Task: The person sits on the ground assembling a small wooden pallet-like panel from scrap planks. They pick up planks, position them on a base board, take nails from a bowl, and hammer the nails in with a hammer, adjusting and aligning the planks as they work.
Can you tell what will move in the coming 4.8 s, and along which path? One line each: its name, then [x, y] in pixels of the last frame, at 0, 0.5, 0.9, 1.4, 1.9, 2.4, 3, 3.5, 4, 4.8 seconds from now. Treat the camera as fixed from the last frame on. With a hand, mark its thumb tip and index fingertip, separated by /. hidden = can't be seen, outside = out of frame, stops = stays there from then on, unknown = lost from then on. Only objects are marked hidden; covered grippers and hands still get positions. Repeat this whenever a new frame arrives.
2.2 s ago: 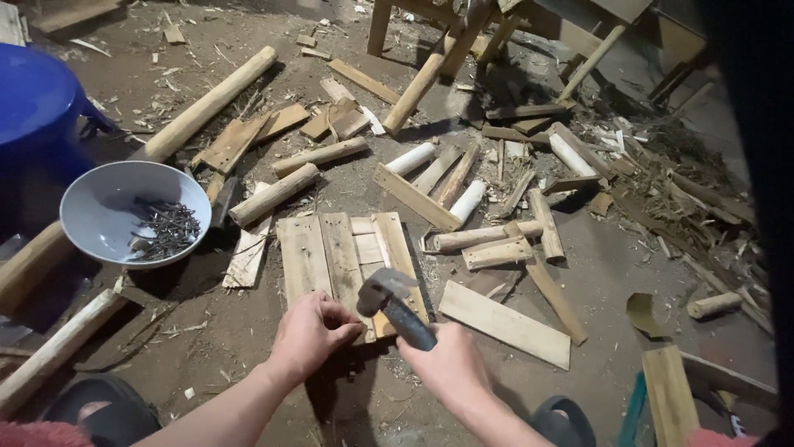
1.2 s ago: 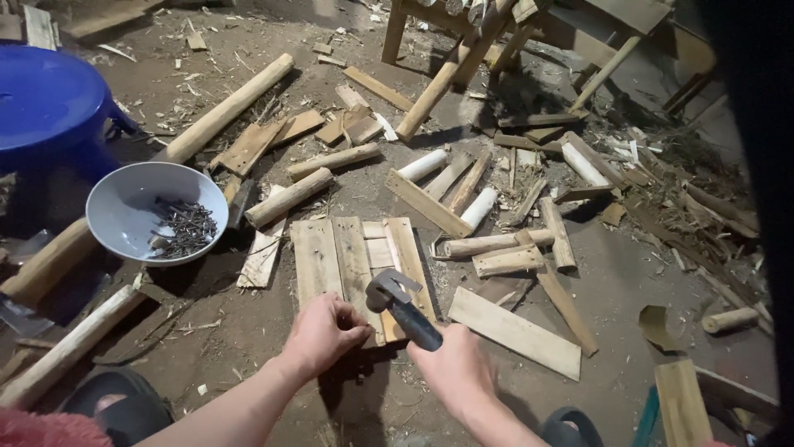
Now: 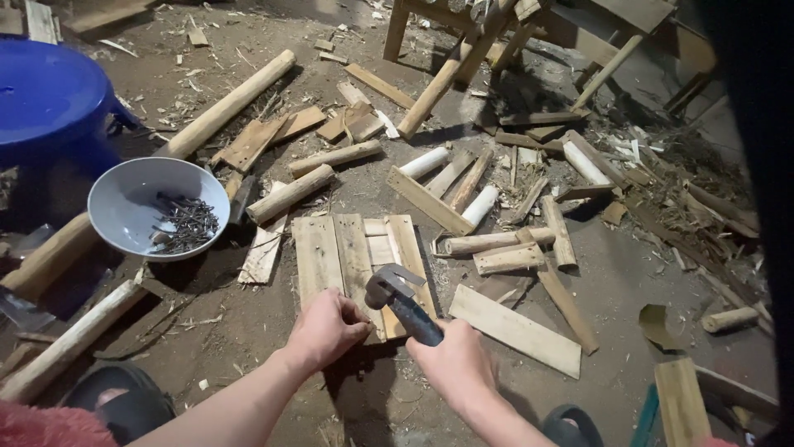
left hand: [368, 331]/[359, 337] [366, 329]/[357, 335] [373, 328]/[362, 335] [372, 330]/[365, 334] [372, 331]/[362, 336] [373, 330]/[361, 338] [366, 332]/[362, 339] [364, 332]/[359, 332] [365, 341]/[318, 296] [365, 341]/[315, 299]
right hand: [419, 344]/[419, 354] [422, 357]/[425, 371] [426, 347]/[429, 363] [434, 356]/[434, 371] [420, 345]/[425, 352] [422, 344]/[420, 348] [422, 348]/[425, 366] [421, 348]/[423, 364] stops

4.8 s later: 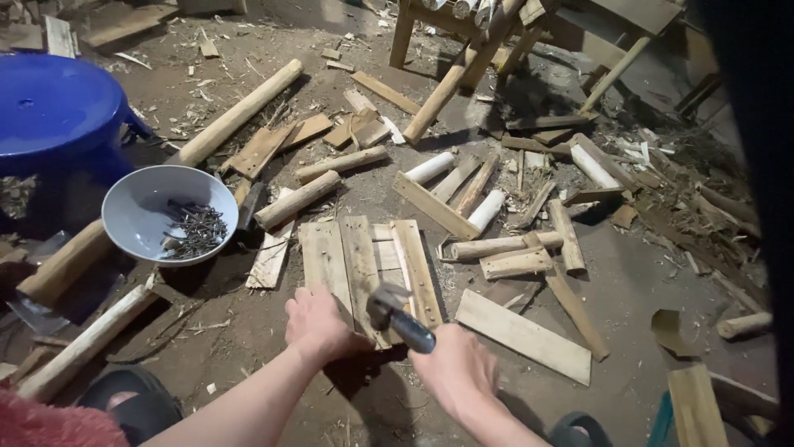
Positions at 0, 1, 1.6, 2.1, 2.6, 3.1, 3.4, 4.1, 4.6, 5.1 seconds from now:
claw hammer with black handle: [407, 327] [503, 327] [495, 351] stops
wide pale plank with nail holes: [325, 277] [325, 277] [331, 287] stops
left hand: [371, 347]/[322, 306] [388, 333]/[376, 335] [357, 279]/[363, 294] [280, 278]/[290, 273] [310, 302]/[297, 324] [309, 307]/[305, 328] [306, 311]/[305, 329] [320, 313]/[306, 332] [322, 317]/[306, 330] [355, 327]/[293, 309]
right hand: [426, 348]/[428, 365] [514, 352]/[520, 348] [492, 347]/[517, 315] [369, 335]/[389, 314] [387, 339]/[392, 321] [386, 344]/[395, 318] [382, 346]/[392, 314] [384, 358]/[384, 311] [384, 361]/[387, 306] [385, 363]/[385, 317]

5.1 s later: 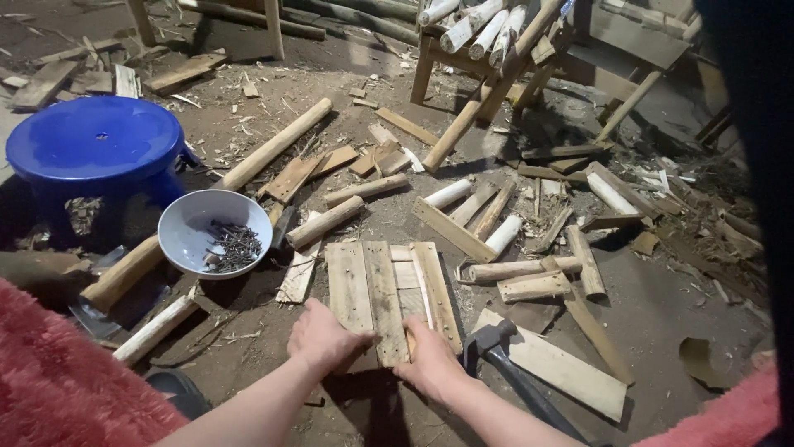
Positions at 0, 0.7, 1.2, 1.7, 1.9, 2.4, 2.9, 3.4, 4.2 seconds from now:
left hand: [376, 337]/[319, 320] [375, 339]/[321, 316] [379, 344]/[322, 317] [381, 340]/[325, 321] [382, 339]/[328, 330] [382, 344]/[326, 325] [373, 346]/[321, 324] [371, 343]/[315, 326] [292, 291]/[266, 301]
right hand: [404, 373]/[404, 329] [407, 368]/[403, 329] [408, 373]/[408, 326] [428, 358]/[414, 333] [460, 335]/[453, 308] [439, 351]/[455, 328] [430, 374]/[451, 339] [403, 397]/[406, 359] [425, 357]/[419, 338]

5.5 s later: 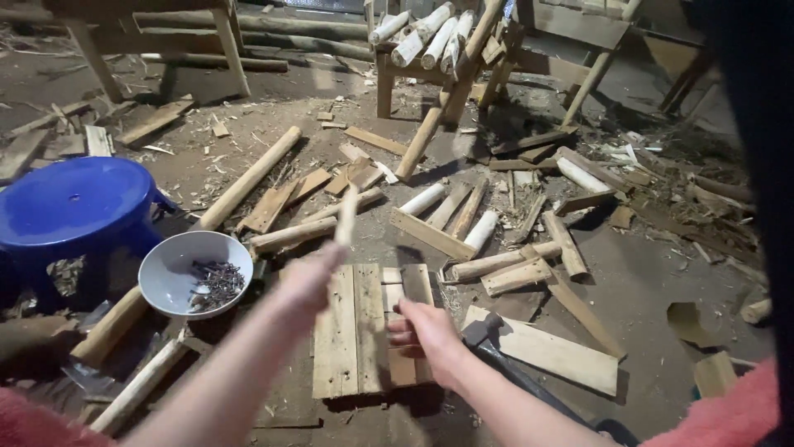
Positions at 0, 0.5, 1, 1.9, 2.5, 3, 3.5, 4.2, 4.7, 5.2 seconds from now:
short whitish plank with a knot: [345, 223] [399, 308] [408, 291] [394, 304] [395, 311] [392, 311] [396, 314] [392, 298] [452, 246] [636, 272]
left hand: [339, 246]/[347, 266] [396, 360]/[375, 370] [370, 359]/[368, 317] [367, 378]/[374, 326] [380, 385]/[375, 326] [377, 372]/[374, 325] [375, 313]/[366, 301] [376, 338]/[371, 335] [382, 342]/[359, 331] [387, 340]/[363, 328]
right hand: [405, 302]/[394, 311] [417, 360]/[424, 335] [426, 339]/[425, 336] [407, 381]/[392, 350] [409, 361]/[412, 338] [406, 375]/[409, 342] [408, 398]/[398, 393] [411, 362]/[394, 316] [492, 257]/[505, 254] [594, 328]/[612, 307]

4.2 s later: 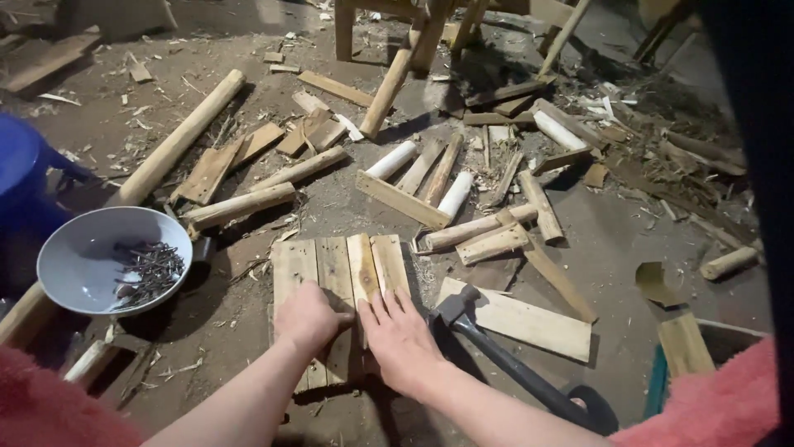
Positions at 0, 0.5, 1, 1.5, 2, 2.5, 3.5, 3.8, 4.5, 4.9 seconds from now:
short whitish plank with a knot: [365, 283] [433, 221] [629, 246] stops
long thin brown slat: [548, 268] [548, 268] [554, 268] [579, 251] [393, 288] [372, 298] [367, 303] [369, 303] [368, 303] [401, 247]
left hand: [348, 321]/[341, 318] [354, 323]/[328, 312] [360, 322]/[333, 309] [356, 320]/[333, 313] [349, 324]/[334, 315] [344, 327]/[329, 314] [337, 328]/[326, 321] [338, 328]/[324, 320] [339, 328]/[327, 322] [340, 329]/[328, 326]
right hand: [387, 347]/[367, 299] [475, 230]/[488, 226] [570, 295]/[587, 273] [583, 287]/[600, 286] [405, 329]/[414, 286] [384, 352]/[395, 304] [400, 390]/[368, 317] [401, 388]/[370, 316] [402, 389]/[371, 317] [418, 270]/[402, 299]

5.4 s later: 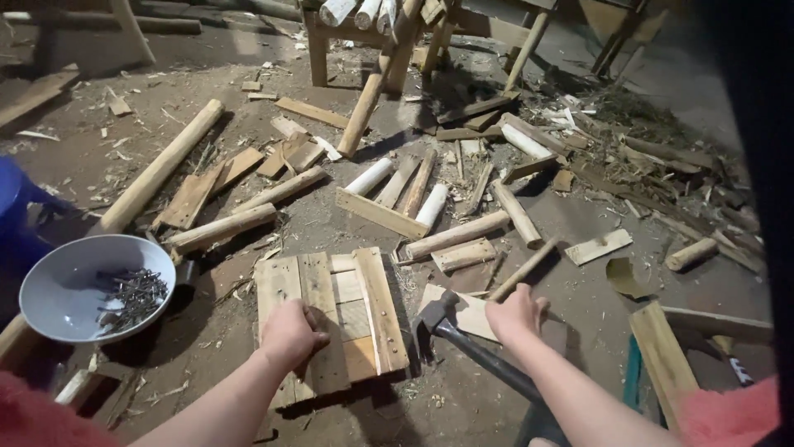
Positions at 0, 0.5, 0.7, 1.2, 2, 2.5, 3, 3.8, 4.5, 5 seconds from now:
weathered board with round leg attached: [530, 160] [530, 160] [530, 160] [522, 163] [461, 146] [366, 211] [407, 221] [417, 194] [398, 224] [436, 242]
left hand: [323, 342]/[314, 332] [322, 343]/[314, 333] [329, 339]/[312, 333] [322, 337]/[302, 327] [309, 342]/[297, 339] [307, 235]/[325, 267] [320, 175]/[313, 225] [282, 165]/[313, 203] [319, 238]/[341, 253] [351, 236]/[361, 258]
right hand: [489, 306]/[518, 288] [549, 271]/[550, 268] [551, 251]/[554, 244] [523, 193]/[510, 164] [526, 97]/[527, 101] [446, 139]/[432, 169] [373, 224]/[382, 245] [337, 238]/[338, 241] [367, 288]/[388, 284] [390, 304]/[416, 275]

